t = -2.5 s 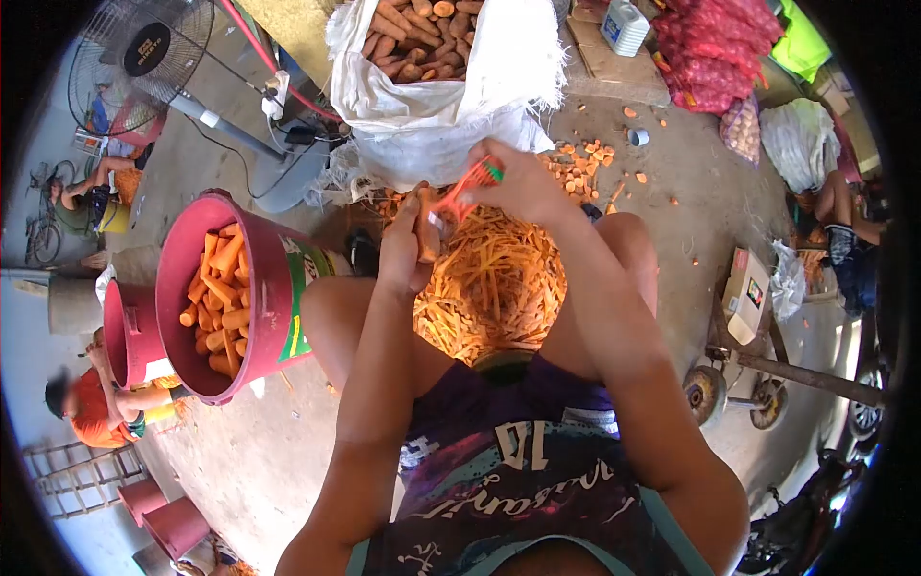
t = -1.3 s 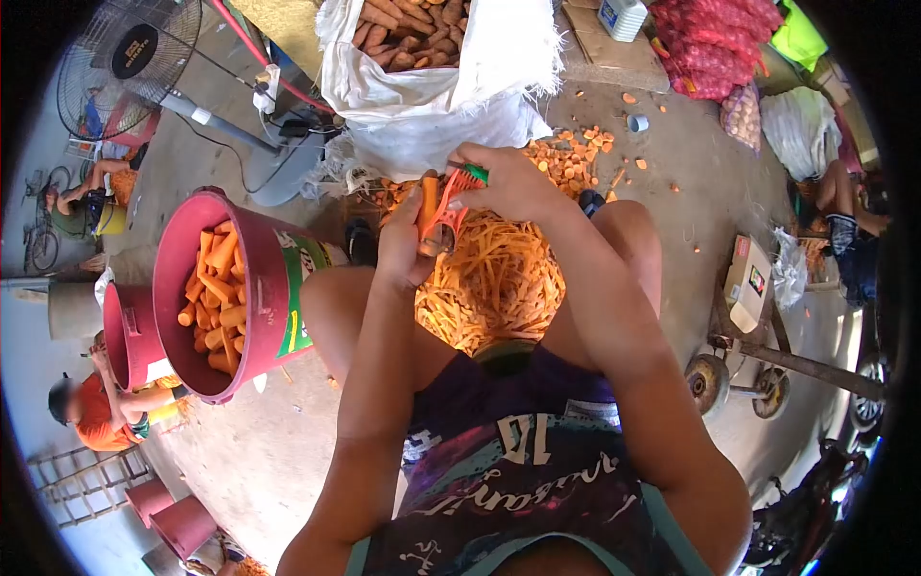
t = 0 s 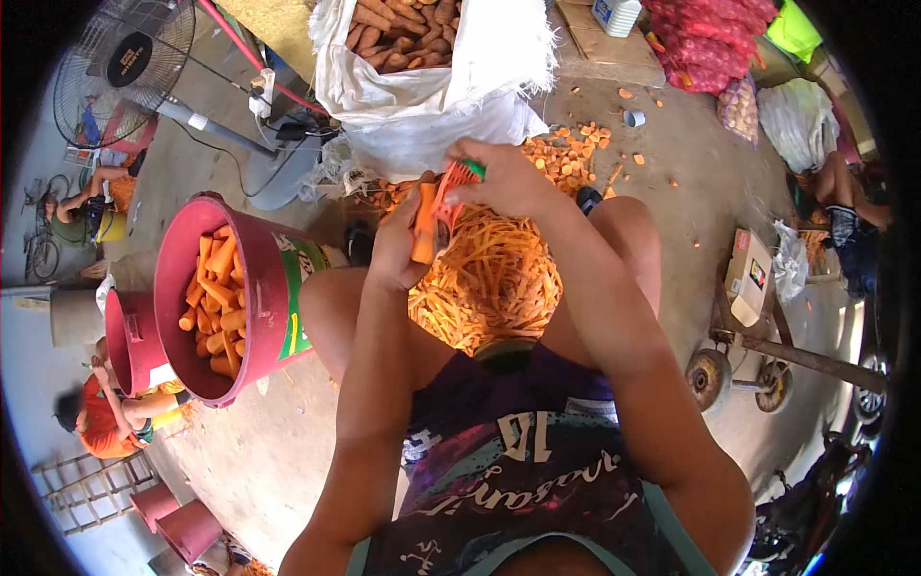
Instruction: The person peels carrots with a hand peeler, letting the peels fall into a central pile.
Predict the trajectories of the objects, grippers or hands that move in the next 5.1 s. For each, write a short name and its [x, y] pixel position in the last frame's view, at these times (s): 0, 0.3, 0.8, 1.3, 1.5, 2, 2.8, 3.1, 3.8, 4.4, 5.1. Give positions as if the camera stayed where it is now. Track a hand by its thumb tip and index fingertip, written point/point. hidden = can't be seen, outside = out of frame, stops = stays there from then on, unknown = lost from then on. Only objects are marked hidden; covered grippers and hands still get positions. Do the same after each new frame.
red peeler with green-handled knife: [453, 189] [467, 150] [472, 149] [456, 176] [473, 143] [468, 161] [481, 147] [453, 207] [478, 184] [444, 223] [451, 209]
slender carrot: [424, 223] [420, 226] [430, 234] [425, 232] [424, 230] [429, 230] [427, 230] [420, 225] [403, 212] [425, 200] [421, 199]
left hand: [411, 191]/[433, 182] [405, 193]/[429, 189] [414, 194]/[439, 203] [407, 193]/[435, 192] [410, 196]/[434, 201] [416, 194]/[442, 202] [411, 193]/[435, 195] [404, 193]/[428, 192] [367, 193]/[404, 183] [436, 214]/[438, 197] [439, 196]/[431, 193]
right hand: [453, 198]/[456, 158] [467, 161]/[481, 129] [473, 158]/[483, 127] [456, 186]/[455, 149] [477, 153]/[485, 124] [471, 162]/[480, 134] [477, 157]/[485, 128] [456, 208]/[453, 176] [489, 180]/[484, 160] [457, 214]/[451, 190] [463, 201]/[460, 189]

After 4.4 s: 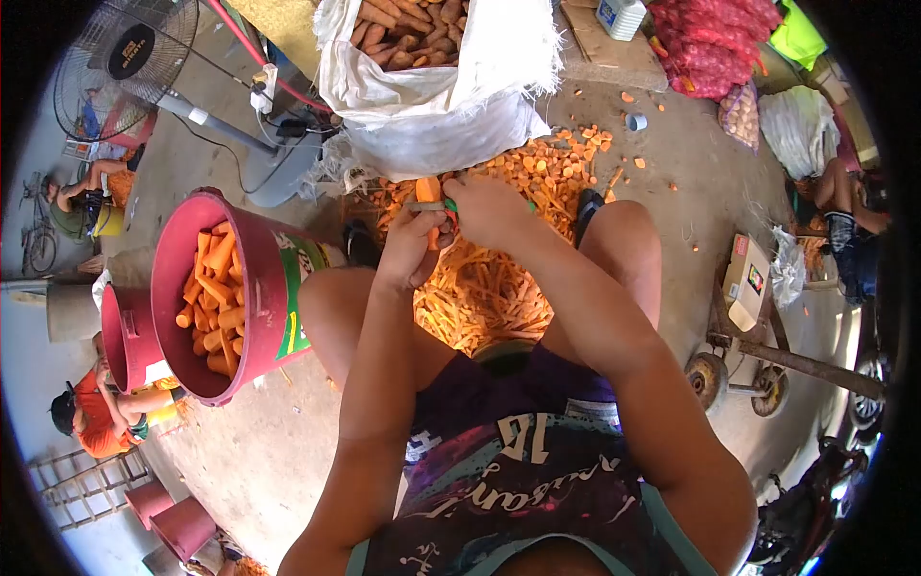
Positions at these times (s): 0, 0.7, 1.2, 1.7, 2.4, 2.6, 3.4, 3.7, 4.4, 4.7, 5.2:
red peeler with green-handled knife: [448, 223] [455, 210] [485, 212] [499, 183] [499, 118] [501, 130] [456, 211] [468, 207] [460, 201] [475, 168] [454, 206]
slender carrot: [429, 200] [426, 199] [244, 240] hidden hidden hidden hidden hidden hidden hidden hidden
short carrot: hidden hidden hidden hidden outside [401, 3] [423, 205] [405, 206] [439, 217] [437, 226] [422, 221]
left hand: [440, 214]/[442, 197] [444, 196]/[435, 193] [223, 254]/[242, 209] [361, 92]/[369, 84] outside [411, 12]/[397, 2] [443, 208]/[432, 208] [390, 182]/[399, 164] [429, 191]/[439, 176] [429, 198]/[443, 187] [409, 192]/[425, 188]
right hand: [461, 214]/[455, 190] [468, 202]/[465, 190] [497, 195]/[493, 191] [518, 168]/[511, 164] [518, 108]/[510, 106] [517, 121]/[509, 119] [471, 201]/[463, 191] [478, 214]/[474, 192] [464, 203]/[469, 162] [477, 177]/[487, 139] [456, 211]/[460, 173]

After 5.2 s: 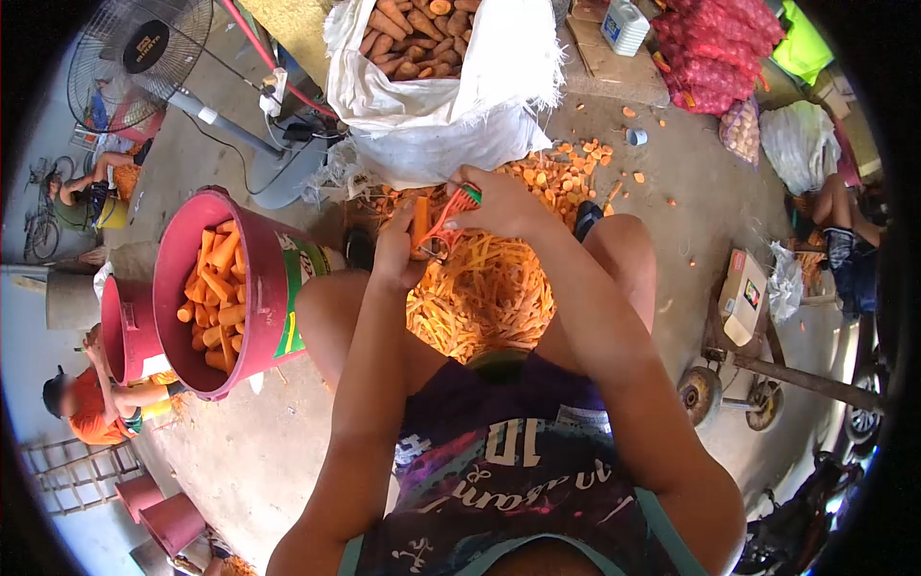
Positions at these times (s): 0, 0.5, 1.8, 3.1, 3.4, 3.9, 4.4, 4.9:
red peeler with green-handled knife: [452, 215] [478, 172] [466, 189] [466, 187] [452, 216] [473, 167] [457, 194] [475, 173]
short carrot: [422, 228] [426, 231] [431, 237] [430, 241] [420, 231] [431, 245] [414, 226] [432, 234]
left hand: [410, 200]/[425, 196] [415, 205]/[433, 205] [423, 205]/[444, 202] [421, 206]/[447, 206] [407, 207]/[428, 205] [420, 212]/[445, 214] [400, 200]/[419, 193] [424, 204]/[444, 192]
right hand: [454, 219]/[459, 183] [478, 186]/[493, 157] [466, 199]/[476, 167] [464, 198]/[475, 168] [457, 215]/[466, 182] [472, 177]/[488, 150] [455, 200]/[471, 166] [474, 185]/[486, 155]

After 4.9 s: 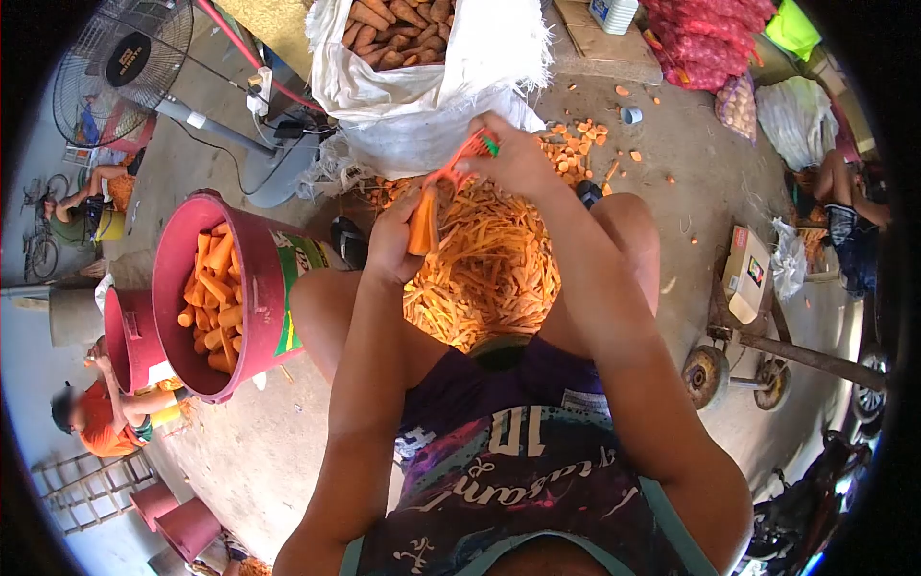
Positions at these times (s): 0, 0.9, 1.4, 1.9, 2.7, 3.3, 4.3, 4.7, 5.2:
red peeler with green-handled knife: [463, 157] [460, 151] [469, 152] [429, 211] [441, 192] [490, 162] [482, 127] [473, 161] [439, 218]
short carrot: [423, 222] [416, 222] [420, 228] [400, 206] [412, 204] hidden hidden hidden hidden
thick tapered carrot: hidden hidden hidden hidden hidden hidden [374, 4] [364, 127] [413, 211]
left hand: [413, 191]/[433, 178] [404, 193]/[425, 190] [406, 192]/[434, 188] [370, 182]/[393, 187] [401, 190]/[406, 189] [255, 201]/[261, 181] [368, 7]/outside [343, 96]/[366, 104] [423, 207]/[410, 217]
right hand: [463, 169]/[474, 137] [464, 161]/[477, 136] [469, 162]/[477, 132] [442, 213]/[429, 193] [465, 196]/[466, 182] [514, 148]/[506, 143] [498, 119]/[493, 117] [485, 151]/[476, 142] [446, 208]/[441, 196]

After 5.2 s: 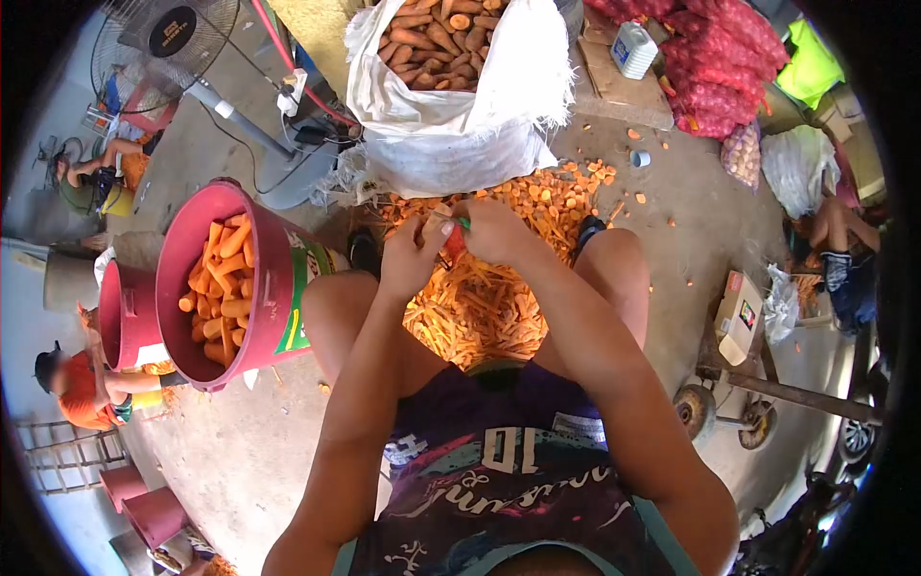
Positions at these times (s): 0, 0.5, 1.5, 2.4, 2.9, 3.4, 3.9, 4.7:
red peeler with green-handled knife: [456, 238] [482, 236] [474, 203] [488, 188] [459, 232] [461, 228] [482, 188] [467, 212]
thick tapered carrot: [435, 228] [414, 227] [443, 250] [439, 255] [436, 241] [434, 239] [432, 247] [426, 244]
left hand: [446, 224]/[430, 233] [418, 213]/[424, 220] [435, 213]/[453, 213] [430, 220]/[447, 223] [429, 215]/[449, 215] [429, 214]/[445, 212] [423, 216]/[442, 218] [419, 217]/[439, 218]
right hand: [464, 229]/[461, 217] [491, 232]/[485, 225] [475, 213]/[482, 186] [484, 200]/[500, 175] [458, 244]/[458, 212] [459, 236]/[459, 208] [477, 195]/[487, 174] [464, 225]/[472, 194]

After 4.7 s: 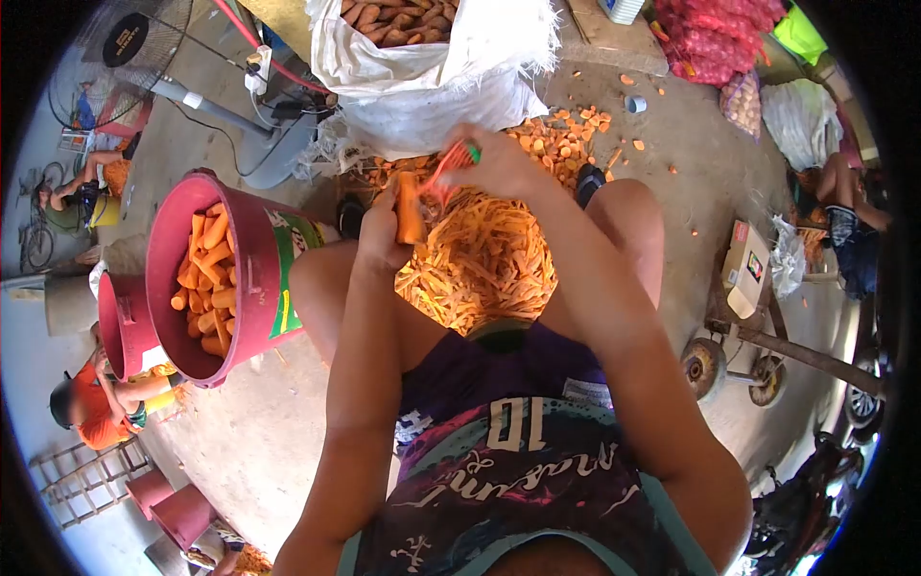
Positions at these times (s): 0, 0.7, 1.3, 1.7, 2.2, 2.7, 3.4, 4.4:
red peeler with green-handled knife: [449, 168] [444, 179] [466, 144] [442, 190] [438, 197] [442, 179] [443, 189] [451, 192]
right hand: [446, 183]/[453, 149] [442, 188]/[445, 150] [465, 150]/[474, 129] [440, 192]/[438, 154] [436, 202]/[437, 164] [442, 184]/[448, 149] [440, 199]/[440, 163] [457, 191]/[462, 165]

